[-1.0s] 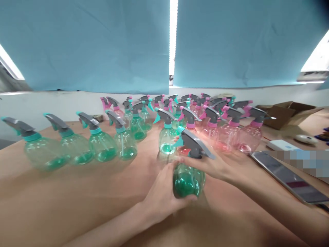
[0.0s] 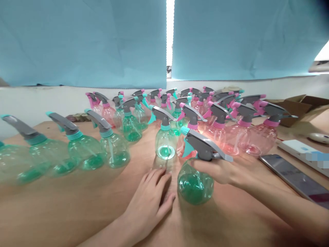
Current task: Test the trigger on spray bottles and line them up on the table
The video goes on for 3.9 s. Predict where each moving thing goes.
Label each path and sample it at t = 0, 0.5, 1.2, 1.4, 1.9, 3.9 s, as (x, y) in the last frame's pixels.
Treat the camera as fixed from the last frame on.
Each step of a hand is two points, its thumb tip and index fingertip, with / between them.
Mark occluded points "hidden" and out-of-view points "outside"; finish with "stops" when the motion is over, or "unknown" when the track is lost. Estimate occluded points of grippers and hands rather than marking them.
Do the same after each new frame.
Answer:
right hand: (194, 159)/(201, 156) (187, 160)/(174, 146) (187, 159)/(183, 156) (188, 159)/(184, 156) (188, 160)/(182, 156) (186, 157)/(189, 161)

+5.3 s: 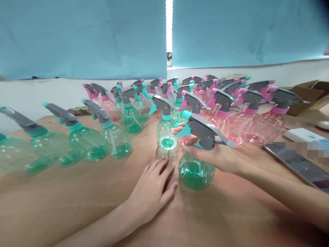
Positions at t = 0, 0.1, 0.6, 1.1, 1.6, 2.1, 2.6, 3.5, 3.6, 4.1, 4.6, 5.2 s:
right hand: (187, 147)/(187, 145) (187, 147)/(187, 147) (192, 148)/(190, 147) (194, 147)/(211, 151) (189, 147)/(175, 133) (189, 146)/(188, 146) (189, 146)/(189, 148) (193, 147)/(194, 149) (194, 149)/(191, 149) (192, 151)/(191, 150) (191, 150)/(183, 142) (190, 149)/(190, 153)

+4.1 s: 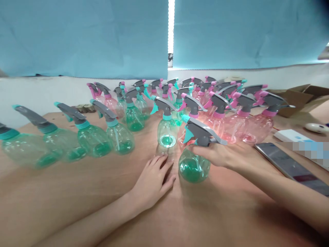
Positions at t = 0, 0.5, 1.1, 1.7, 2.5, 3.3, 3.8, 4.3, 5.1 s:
green spray bottle: (197, 155) (195, 155) (196, 155) (196, 155) (196, 155) (196, 156) (191, 157) (143, 141) (143, 130)
left hand: (174, 176)/(174, 163) (173, 177)/(175, 162) (173, 177)/(174, 162) (173, 177)/(174, 163) (173, 177)/(174, 163) (173, 176)/(175, 162) (166, 183)/(168, 169) (134, 189)/(143, 180) (134, 187)/(142, 180)
right hand: (190, 149)/(188, 148) (189, 148)/(181, 141) (187, 147)/(187, 150) (186, 146)/(179, 146) (188, 147)/(175, 141) (182, 146)/(178, 142) (185, 160)/(193, 153) (133, 146)/(144, 129) (148, 142)/(154, 132)

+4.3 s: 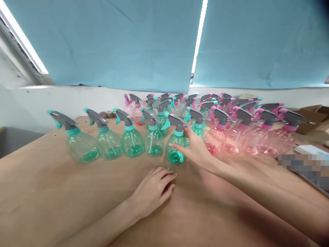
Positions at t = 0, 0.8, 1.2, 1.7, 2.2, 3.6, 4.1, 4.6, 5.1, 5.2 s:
green spray bottle: (177, 142) (174, 133) stops
green spray bottle: (197, 129) (197, 129) (197, 129) (200, 141) (235, 166) (243, 154) stops
left hand: (171, 185)/(178, 178) (170, 183)/(178, 177) (182, 173)/(189, 171) (191, 169)/(190, 157) (239, 194)/(225, 153) (212, 180)/(209, 163) (211, 178)/(209, 164) stops
right hand: (171, 145)/(179, 131) (189, 141)/(190, 134) (197, 134)/(202, 123) (197, 142)/(200, 132) (236, 161)/(225, 142) (233, 146)/(232, 144) (229, 145)/(217, 133) (228, 146)/(216, 130) stops

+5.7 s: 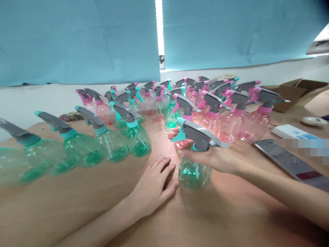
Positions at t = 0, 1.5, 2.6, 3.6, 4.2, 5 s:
right hand: (181, 150)/(168, 134) (188, 152)/(177, 142) (182, 156)/(168, 133) (185, 155)/(176, 154) (187, 155)/(177, 153) unknown

